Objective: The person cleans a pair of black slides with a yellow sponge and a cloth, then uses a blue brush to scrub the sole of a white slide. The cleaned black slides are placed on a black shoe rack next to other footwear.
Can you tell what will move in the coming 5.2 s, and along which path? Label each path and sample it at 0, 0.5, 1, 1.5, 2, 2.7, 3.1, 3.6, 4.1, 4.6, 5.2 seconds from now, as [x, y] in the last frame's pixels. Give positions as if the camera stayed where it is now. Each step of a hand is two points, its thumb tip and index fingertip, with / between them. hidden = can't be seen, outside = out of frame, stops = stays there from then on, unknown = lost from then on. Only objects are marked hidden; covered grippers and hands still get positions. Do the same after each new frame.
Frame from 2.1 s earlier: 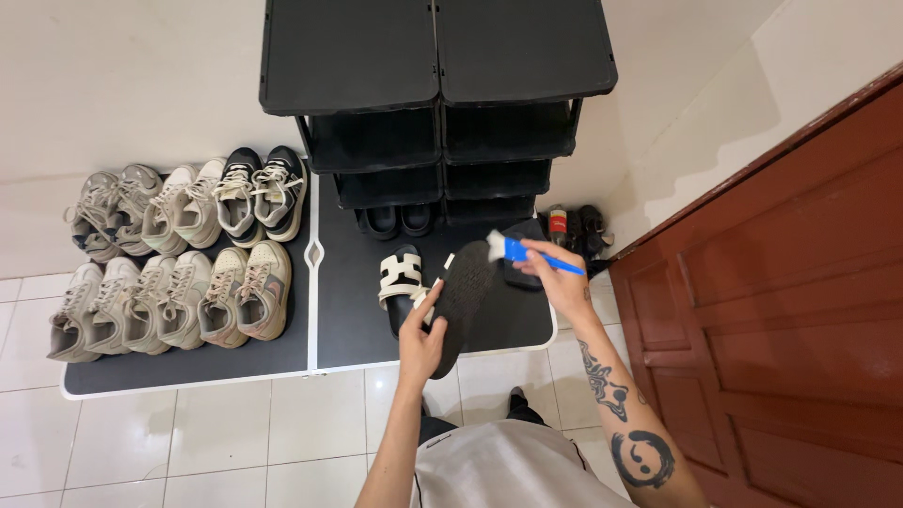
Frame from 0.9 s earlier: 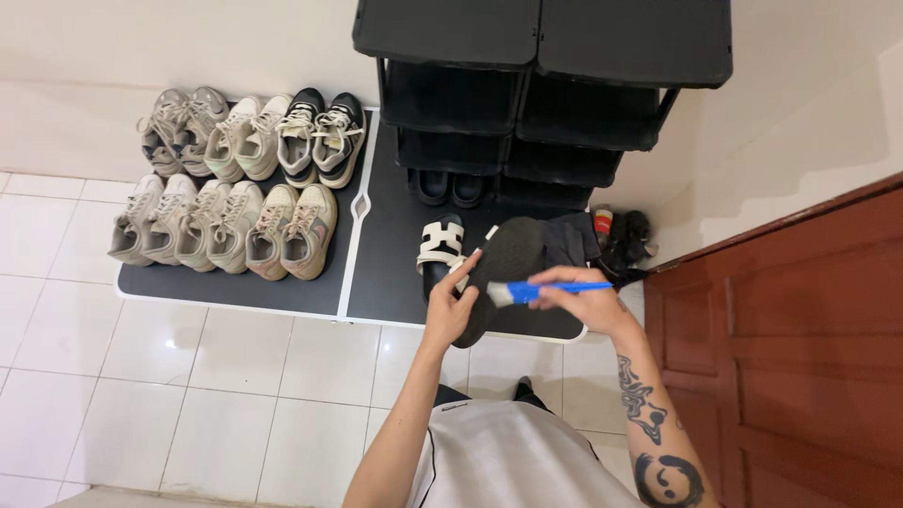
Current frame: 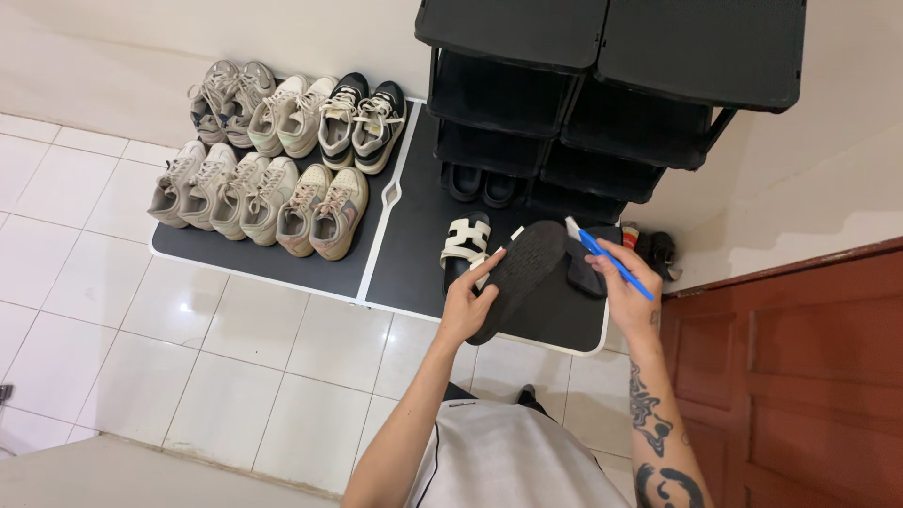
white slide with black sole: [518, 277] [518, 276] [523, 280] [517, 282] [522, 280] [522, 282] [521, 283] [529, 285] [530, 277] [534, 282] [543, 291]
blue brush with white bristles: [605, 257] [595, 258] [590, 260] [569, 283] [549, 311] [593, 292] [593, 305] [585, 315] [558, 347] [600, 304] [603, 270]
left hand: [491, 290]/[502, 250] [494, 291]/[503, 250] [497, 290]/[508, 251] [496, 293]/[506, 255] [496, 288]/[508, 252] [496, 292]/[503, 254] [496, 296]/[501, 255] [506, 297]/[510, 257] [508, 287]/[512, 249] [513, 292]/[517, 253] [511, 288]/[525, 263]
right hand: [601, 257]/[600, 241] [593, 262]/[591, 246] [588, 264]/[583, 248] [563, 290]/[558, 273] [547, 315]/[534, 304] [602, 289]/[591, 272] [598, 302]/[589, 285] [586, 312]/[581, 292] [555, 338]/[543, 331] [604, 301]/[597, 283] [611, 266]/[601, 249]

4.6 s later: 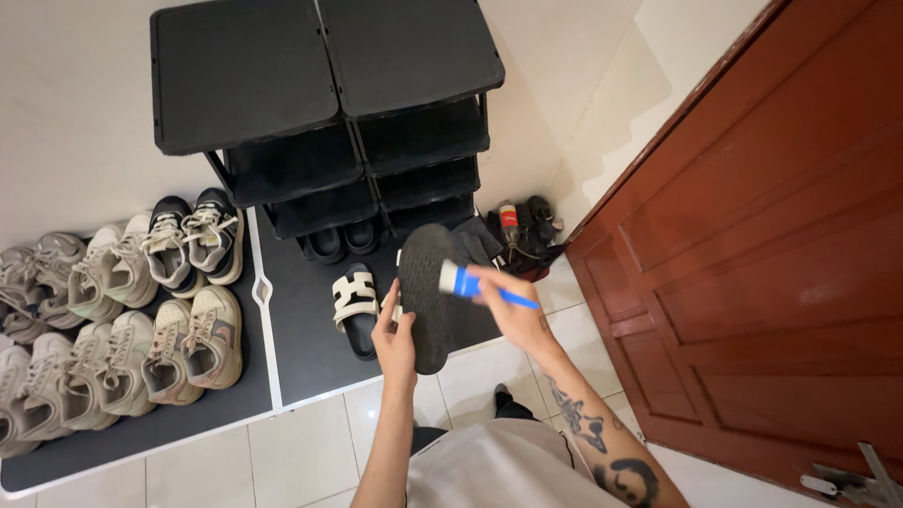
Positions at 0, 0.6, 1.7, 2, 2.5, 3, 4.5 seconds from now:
blue brush with white bristles: [481, 288] [469, 258] [460, 299] [458, 301] [452, 308] [461, 308] [450, 288]
left hand: [412, 316]/[398, 280] [405, 315]/[408, 286] [383, 316]/[401, 284] [379, 314]/[397, 283] [372, 317]/[387, 284] stops
right hand: [482, 284]/[471, 271] [472, 251]/[459, 241] [458, 291]/[443, 288] [455, 296]/[440, 291] [448, 301]/[431, 296] [458, 303]/[443, 300] [451, 289]/[437, 282]

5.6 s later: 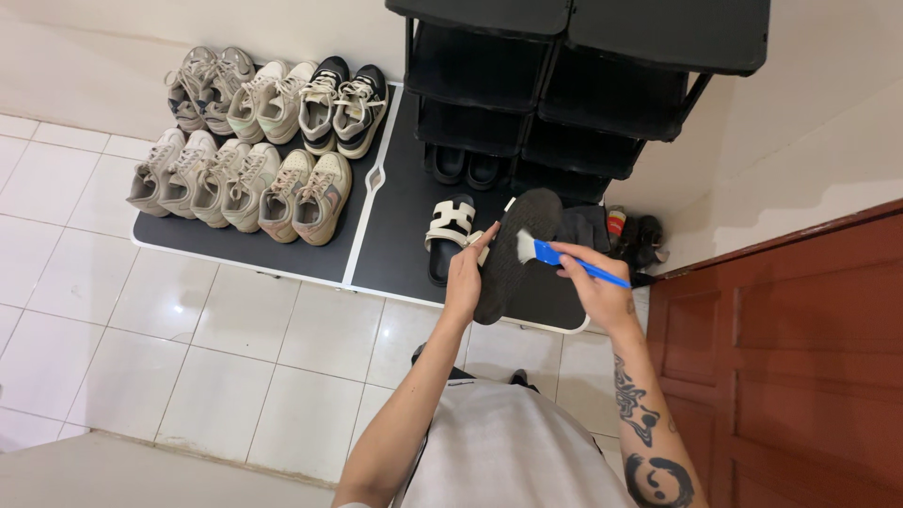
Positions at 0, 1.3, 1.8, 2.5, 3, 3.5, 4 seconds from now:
white slide with black sole: [512, 254] [516, 248] [518, 247] [512, 243] stops
blue brush with white bristles: [564, 260] [564, 253] [577, 245] [542, 262] [515, 270] [574, 233] [550, 263]
left hand: [472, 245]/[496, 226] [476, 238]/[502, 220] [477, 235]/[503, 220] [468, 228]/[499, 216] [458, 224]/[489, 214] [453, 223]/[483, 213] [452, 232]/[484, 219]
right hand: [564, 258]/[554, 245] [569, 245]/[557, 239] [588, 241]/[576, 237] [544, 261]/[534, 250] [512, 278]/[504, 259] [567, 234]/[569, 214] [555, 259]/[548, 249]

